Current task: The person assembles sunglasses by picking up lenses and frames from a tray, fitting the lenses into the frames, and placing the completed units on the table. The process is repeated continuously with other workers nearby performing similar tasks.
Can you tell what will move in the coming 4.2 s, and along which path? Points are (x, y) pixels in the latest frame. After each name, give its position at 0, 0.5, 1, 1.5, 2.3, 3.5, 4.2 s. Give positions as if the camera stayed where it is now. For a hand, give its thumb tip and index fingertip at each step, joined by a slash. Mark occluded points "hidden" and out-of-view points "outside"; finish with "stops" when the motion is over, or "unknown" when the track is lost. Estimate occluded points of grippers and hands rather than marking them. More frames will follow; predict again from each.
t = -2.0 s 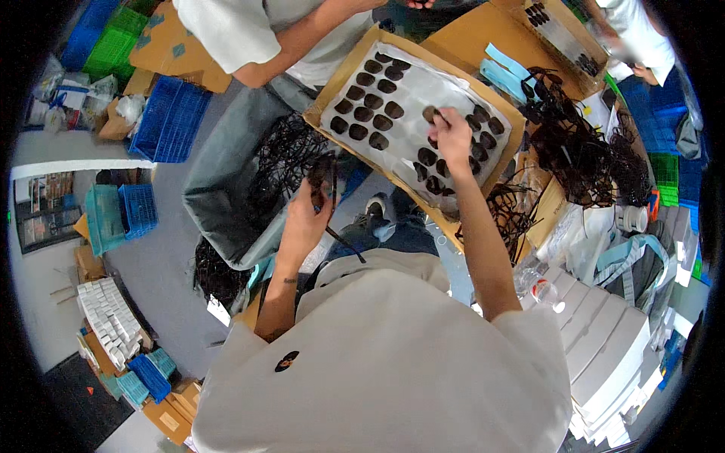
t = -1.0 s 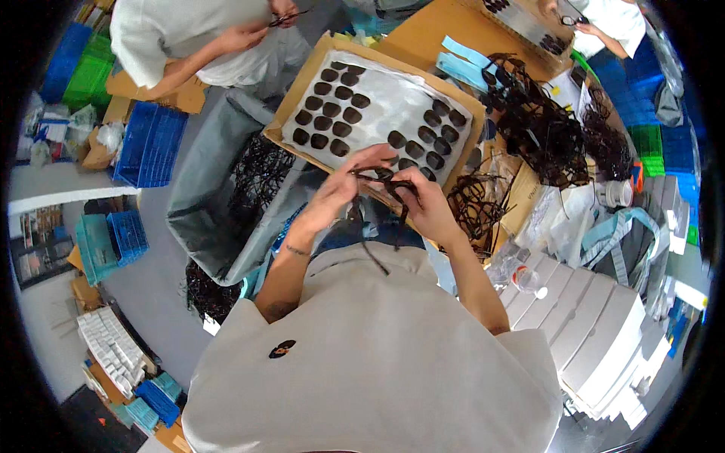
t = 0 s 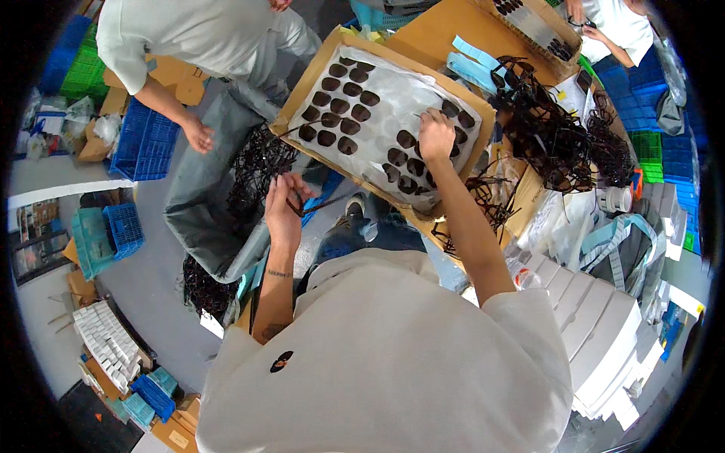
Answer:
dark sunglasses frame: (290, 193) (290, 183) (507, 200) hidden hidden hidden hidden
dark sunglasses frame: hidden hidden hidden hidden hidden (424, 188) (365, 196)
left hand: (273, 177)/(292, 185) (307, 190)/(307, 185) (514, 205)/(506, 188) (503, 214)/(502, 193) (482, 214)/(488, 200) (438, 207)/(441, 200) (369, 190)/(385, 203)
right hand: (423, 121)/(423, 118) (415, 137)/(416, 127) (590, 216)/(595, 214) (516, 131)/(519, 132) (518, 130)/(522, 123) (430, 208)/(430, 190) (454, 191)/(459, 184)

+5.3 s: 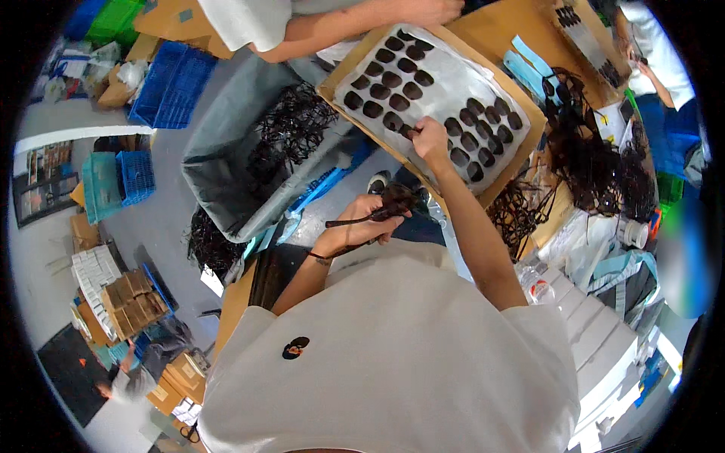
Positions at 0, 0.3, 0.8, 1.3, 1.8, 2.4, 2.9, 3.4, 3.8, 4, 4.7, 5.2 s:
dark sunglasses frame: (387, 208) (389, 172) (411, 148) (361, 166) (427, 162) (414, 189) (413, 189) (412, 188) (393, 184) (400, 178) (398, 181) (390, 181)
dark tinted lens: (408, 131) (408, 135) (410, 142) (411, 151) stops
dark tinted lens: hidden hidden hidden hidden (440, 160) (436, 157) (427, 152) (422, 160) (417, 158) stops
left hand: (400, 222)/(406, 218) (393, 182)/(384, 198) (352, 130)/(371, 133) (375, 173)/(379, 178) (415, 179)/(429, 158) (396, 199)/(415, 181) (395, 197)/(416, 180) (394, 198)/(418, 180) (381, 196)/(406, 170) (380, 186)/(405, 163) (386, 190)/(410, 170) (386, 195)/(406, 174)
right hand: (410, 134)/(417, 129) (419, 125)/(421, 123) (403, 144)/(397, 132) (438, 190)/(435, 168) (435, 164)/(439, 155) (435, 156)/(436, 150) (428, 149)/(428, 142) (426, 160)/(431, 153) (422, 155)/(424, 143) (412, 152)/(419, 141) (415, 137)/(413, 129) (425, 157)/(428, 146)

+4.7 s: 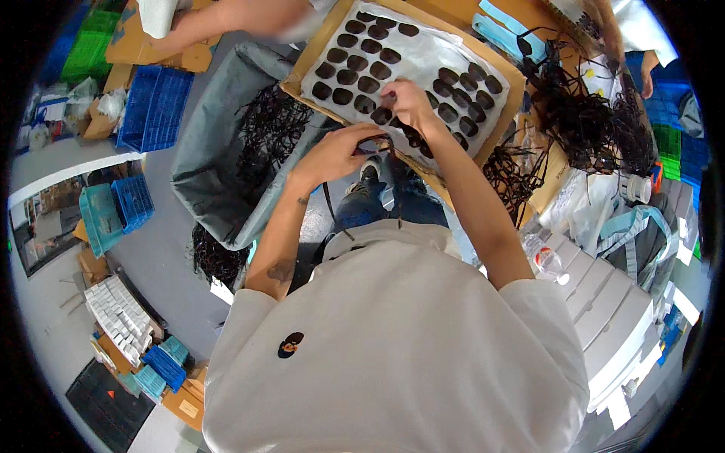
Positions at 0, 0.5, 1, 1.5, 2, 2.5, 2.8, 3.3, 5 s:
dark sunglasses frame: (372, 145) (362, 145) (461, 131) (527, 155) (515, 158) hidden hidden hidden hidden
dark sunglasses frame: hidden hidden hidden hidden hidden (621, 130) (588, 153) (494, 143) (291, 160)
left hand: (360, 156)/(382, 131) (360, 161)/(378, 136) (461, 154)/(454, 141) (527, 169)/(524, 155) (508, 176)/(510, 169) (529, 165)/(533, 157) (527, 152)/(529, 137) (498, 162)/(503, 157) (284, 158)/(298, 155)
right hand: (389, 102)/(385, 95) (402, 122)/(403, 109) (505, 208)/(527, 190) (587, 141)/(590, 136) (531, 114)/(537, 117) (636, 131)/(629, 125) (595, 177)/(589, 179) (473, 172)/(477, 154) (398, 89)/(394, 72)

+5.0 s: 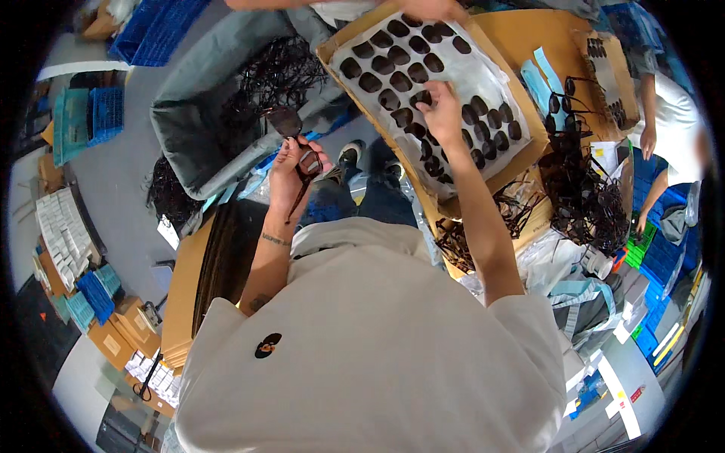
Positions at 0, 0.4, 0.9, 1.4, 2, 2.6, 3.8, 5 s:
dark sunglasses frame: (298, 144) (413, 176) (455, 185) (353, 130) (307, 153) (305, 150) (329, 147) (534, 239)
dark tinted lens: (283, 121) (338, 130) (401, 144) (455, 160) (429, 118) stops
left hand: (291, 140)/(306, 142) (407, 174)/(398, 172) (449, 199)/(460, 186) (352, 110)/(362, 120) (309, 141)/(321, 148) (308, 138)/(319, 145) (333, 134)/(341, 144) (513, 257)/(527, 233)
right hand: (421, 104)/(425, 86) (451, 169)/(454, 155) (439, 197)/(441, 182) (452, 157)/(456, 157) (431, 106)/(430, 101) (423, 121)/(428, 111) (428, 136)/(444, 128) (527, 247)/(539, 238)

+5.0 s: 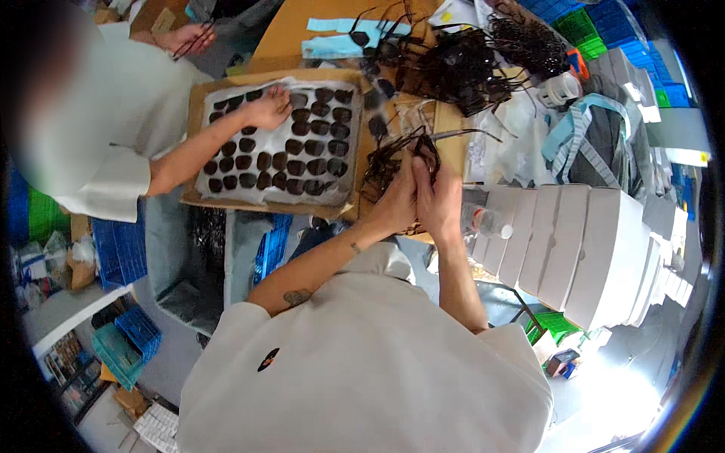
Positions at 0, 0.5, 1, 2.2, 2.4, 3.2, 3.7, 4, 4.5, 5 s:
dark sunglasses frame: (424, 152) (409, 135) hidden hidden hidden hidden hidden hidden hidden hidden
dark sunglasses frame: hidden hidden hidden (313, 196) (317, 201) (236, 207) (215, 257) (228, 226) (278, 183) (239, 198)
dark tinted lens: hidden hidden hidden (334, 208) (327, 200) (304, 174) (277, 135) (262, 141) stops
dark tinted lens: hidden hidden hidden hidden (309, 179) (216, 203) (200, 252) (224, 217) (244, 204) (270, 188)
left hand: (429, 184)/(419, 154) (399, 189)/(389, 163) (399, 192)/(398, 179) (300, 178)/(330, 188) (307, 191)/(325, 195) (230, 205)/(243, 200) (210, 259)/(219, 254) (228, 230)/(241, 230) (274, 191)/(286, 178) (237, 193)/(247, 184)
right hand: (418, 166)/(425, 146) (407, 145)/(406, 137) (489, 91)/(494, 98) (332, 227)/(323, 199) (322, 225)/(311, 205) (295, 169)/(289, 160) (275, 130)/(276, 124) (257, 131)/(261, 122) (290, 201)/(281, 190) (276, 180)/(266, 172)

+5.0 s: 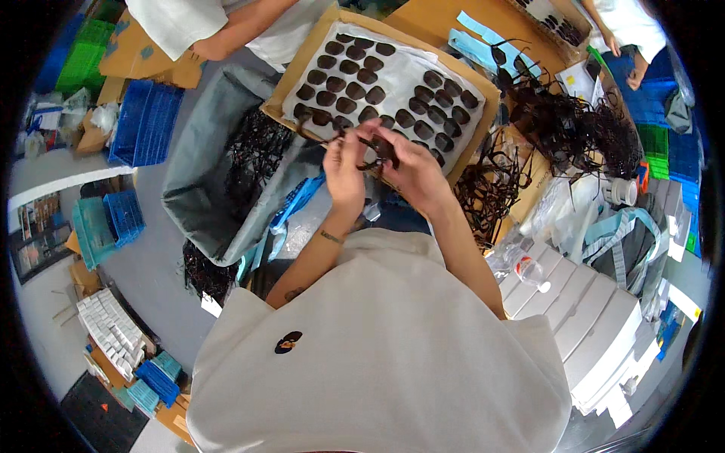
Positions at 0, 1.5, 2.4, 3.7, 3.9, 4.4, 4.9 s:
dark sunglasses frame: (346, 140) (490, 140) hidden hidden hidden hidden hidden
bunch of brown sunglasses frames: (492, 193) (492, 193) (492, 193) (480, 204) (490, 210) (516, 223) (237, 248)
dark tinted lens: (383, 147) (390, 104) (390, 104) (390, 104) (390, 104) (390, 104) hidden
left hand: (349, 134)/(362, 132) (483, 160)/(479, 130) (436, 243)/(422, 240) (468, 220)/(454, 214) (475, 223)/(466, 212) (482, 242)/(478, 206) (239, 242)/(226, 232)
right hand: (398, 144)/(383, 130) (495, 227)/(548, 204) (544, 152)/(539, 136) (492, 199)/(484, 187) (505, 216)/(496, 196) (520, 260)/(526, 217) (258, 262)/(258, 234)

